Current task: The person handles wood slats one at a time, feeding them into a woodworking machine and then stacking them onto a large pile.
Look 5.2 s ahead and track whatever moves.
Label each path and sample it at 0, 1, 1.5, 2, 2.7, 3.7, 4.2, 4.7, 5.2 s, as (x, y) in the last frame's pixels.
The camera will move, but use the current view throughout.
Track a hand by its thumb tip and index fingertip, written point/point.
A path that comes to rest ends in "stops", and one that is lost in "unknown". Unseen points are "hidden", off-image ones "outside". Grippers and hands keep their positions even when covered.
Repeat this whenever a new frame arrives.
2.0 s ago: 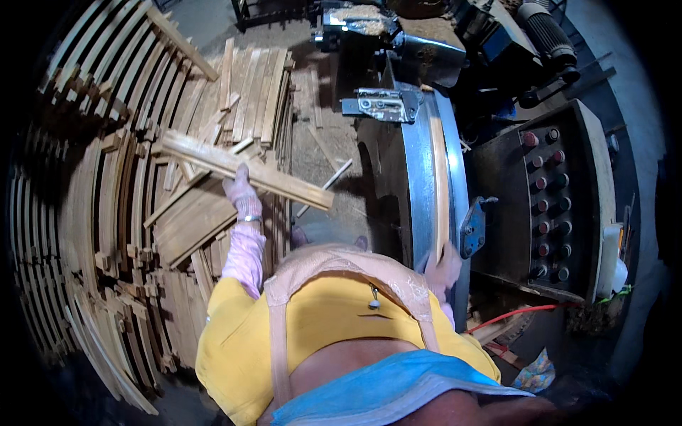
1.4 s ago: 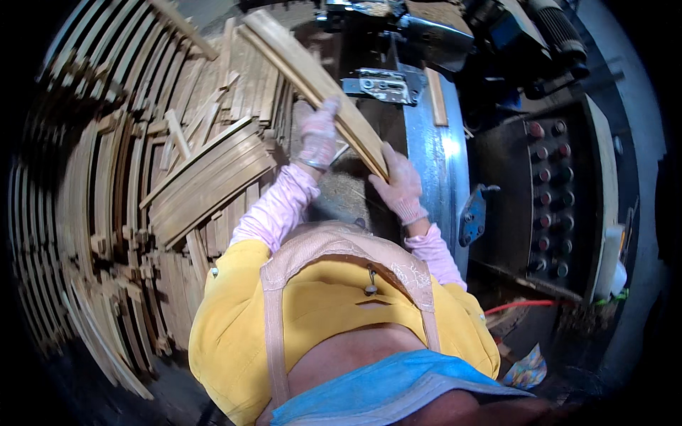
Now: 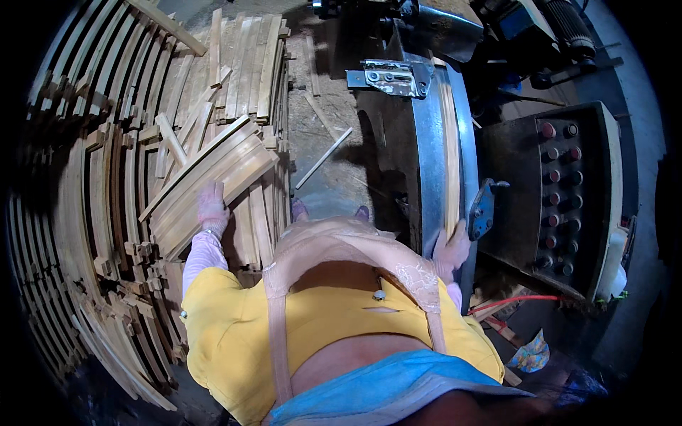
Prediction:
pair of curved wood slats: (218, 200) (457, 183) (456, 86) (451, 151) (449, 88) hidden hidden hidden hidden
pair of curved wood slats: (210, 191) (210, 191) (210, 191) (215, 192) (419, 113) (461, 136) (448, 120) (435, 79) hidden
curved wood slat: (193, 166) (193, 166) (193, 166) (193, 166) (193, 166) (193, 166) (189, 125) (331, 98) (450, 125)
left hand: (224, 207)/(220, 182) (381, 160)/(372, 153) (308, 156)/(296, 134) (218, 203)/(214, 175) (418, 118)/(415, 111) (299, 143)/(289, 126) (194, 133)/(185, 134) (319, 83)/(317, 75) (215, 189)/(211, 160)
right hand: (444, 229)/(462, 218) (436, 244)/(453, 233) (446, 148)/(460, 138) (446, 216)/(463, 207) (408, 203)/(432, 184) (448, 197)/(457, 192) (443, 180)/(460, 170) (345, 144)/(349, 127) (451, 171)/(459, 161)

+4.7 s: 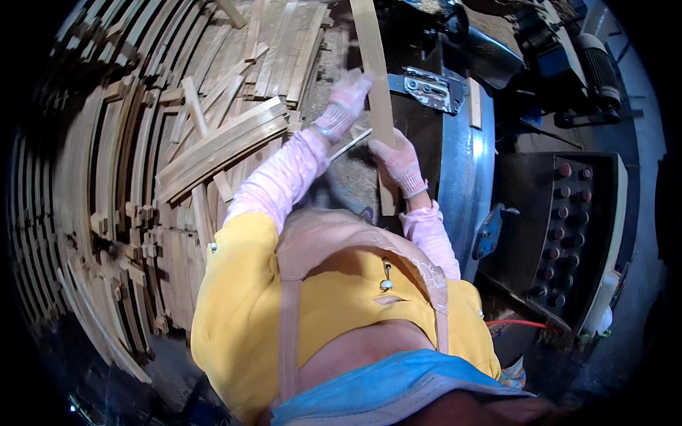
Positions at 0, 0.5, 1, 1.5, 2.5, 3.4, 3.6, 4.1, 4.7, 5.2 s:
curved wood slat: (378, 98) (476, 147) (478, 119) hidden hidden hidden hidden hidden hidden hidden
pair of curved wood slats: (225, 155) (228, 155) (286, 86) (470, 200) (472, 163) hidden hidden hidden hidden hidden
pair of curved wood slats: (220, 145) (220, 145) (220, 145) (220, 145) (232, 137) (467, 197) (501, 153) (478, 144) (475, 132) (471, 103)
pale wood slat: hidden hidden hidden (220, 138) (220, 138) (220, 138) (220, 138) (220, 138) (208, 118) (319, 97)
pale wood slat: (206, 138) (206, 138) (206, 138) (206, 138) (206, 138) (206, 138) (206, 138) (206, 138) (196, 118) (302, 104)
left hand: (366, 80)/(363, 72) (232, 164)/(233, 134) (294, 83)/(288, 80) (402, 167)/(392, 156) (231, 143)/(230, 120) (420, 175)/(416, 166) (384, 167)/(378, 165) (251, 120)/(243, 106) (212, 132)/(195, 126) (327, 90)/(323, 89)
right hand: (378, 145)/(384, 129) (467, 191)/(477, 183) (357, 160)/(367, 129) (439, 260)/(460, 254) (458, 223)/(479, 219) (436, 262)/(456, 252) (463, 209)/(483, 202) (457, 223)/(474, 216) (474, 167)/(486, 166) (340, 172)/(357, 138)

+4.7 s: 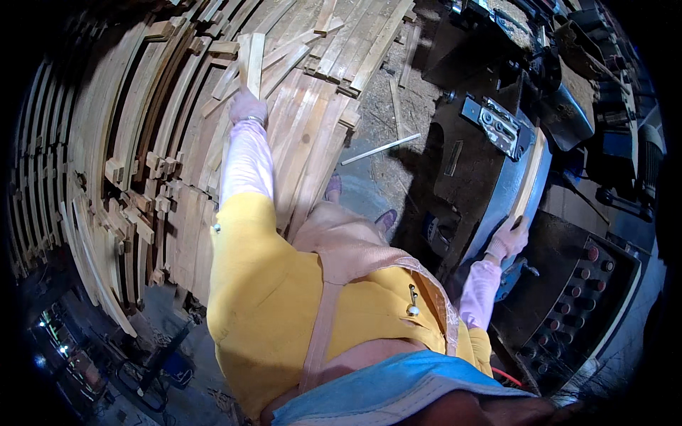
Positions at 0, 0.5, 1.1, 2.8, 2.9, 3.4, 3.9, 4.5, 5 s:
pair of curved wood slats: (529, 181) (539, 157) hidden hidden hidden hidden hidden hidden hidden
pale wood slat: (255, 85) (389, 100) (532, 218) hidden hidden hidden hidden hidden hidden
pale wood slat: (243, 85) (384, 123) (518, 210) hidden hidden hidden hidden hidden hidden
pair of curved wood slats: hidden (231, 194) (231, 194) (504, 134) (512, 201) (558, 149) (510, 221) (527, 179) (534, 149)
pale wood slat: (272, 83) (272, 83) (272, 83) (272, 83) (272, 83) (272, 83) (272, 83) (307, 72) (496, 144)
left hand: (255, 101)/(238, 90) (399, 95)/(393, 90) (443, 207)/(435, 210) (507, 135)/(510, 118) (501, 183)/(499, 158) (385, 141)/(381, 150) (284, 105)/(263, 91) (309, 87)/(305, 82) (377, 31)/(355, 28)
right hand: (515, 211)/(525, 213) (390, 186)/(415, 153) (480, 266)/(502, 266) (442, 232)/(477, 218) (447, 271)/(478, 268) (503, 210)/(519, 210) (450, 305)/(463, 306) (496, 216)/(511, 215) (468, 201)/(496, 193)

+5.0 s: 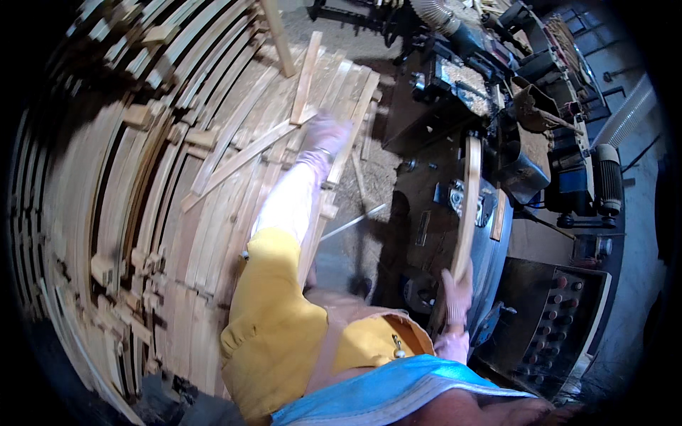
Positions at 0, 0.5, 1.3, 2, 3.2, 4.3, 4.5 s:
pale wood slat: (467, 226) (496, 239) hidden hidden hidden hidden hidden
pale wood slat: (306, 78) (279, 112) (486, 227) (496, 229) hidden hidden hidden
pale wood slat: (247, 155) (247, 155) (254, 151) (322, 195) (471, 293) hidden hidden
pale wood slat: (230, 128) (230, 128) (230, 128) (331, 186) (325, 210) (490, 249) (496, 231)
curved wood slat: hidden hidden hidden hidden hidden (258, 97) (292, 100)
left hand: (351, 121)/(328, 115) (263, 166)/(249, 156) (215, 195)/(194, 180) (324, 262)/(317, 253) (337, 265)/(337, 270) (250, 141)/(238, 134) (281, 144)/(277, 145)
right hand: (445, 273)/(468, 259) (484, 272)/(494, 272) (466, 285)/(478, 275) (459, 223)/(461, 217) (440, 351)/(451, 350) (475, 299)/(483, 294) (487, 263)/(492, 260)

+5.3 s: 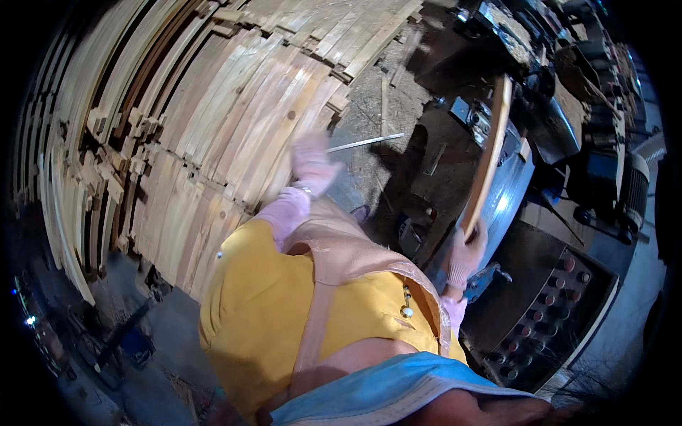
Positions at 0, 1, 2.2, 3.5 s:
curved wood slat: (489, 160) (511, 156) hidden hidden
curved wood slat: hidden (484, 156) (522, 155) hidden
left hand: (339, 163)/(325, 134) (363, 164)/(354, 143) (311, 177)/(307, 161) unknown
right hand: (463, 229)/(478, 217) (467, 206)/(464, 203) (464, 230)/(474, 222) outside

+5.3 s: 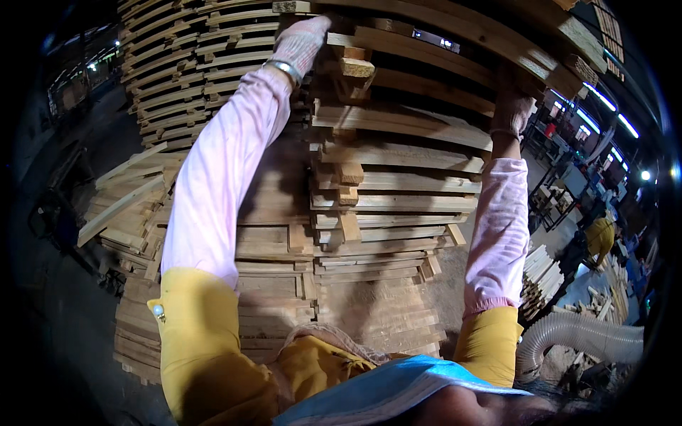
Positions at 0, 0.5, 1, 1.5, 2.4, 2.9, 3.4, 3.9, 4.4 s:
layered bundle of curved wood slats: (448, 27) (456, 15) (514, 44) (514, 68) (467, 340) outside (153, 387) (143, 393) (143, 393)
left hand: (314, 52)/(311, 35) (318, 24)/(321, 22) (304, 42)/(317, 23) (318, 61)/(326, 34) (272, 249)/(263, 212) (223, 363)/(224, 345) (188, 369)/(192, 361) (177, 388)/(179, 387) (193, 373)/(194, 369)
right hand: (497, 68)/(515, 70) (507, 71)/(517, 71) (547, 105)/(552, 102) (507, 125)/(520, 117) (391, 402)/(420, 384) outside (214, 421)/(231, 418) (207, 414)/(222, 419) (172, 412)/(185, 418)

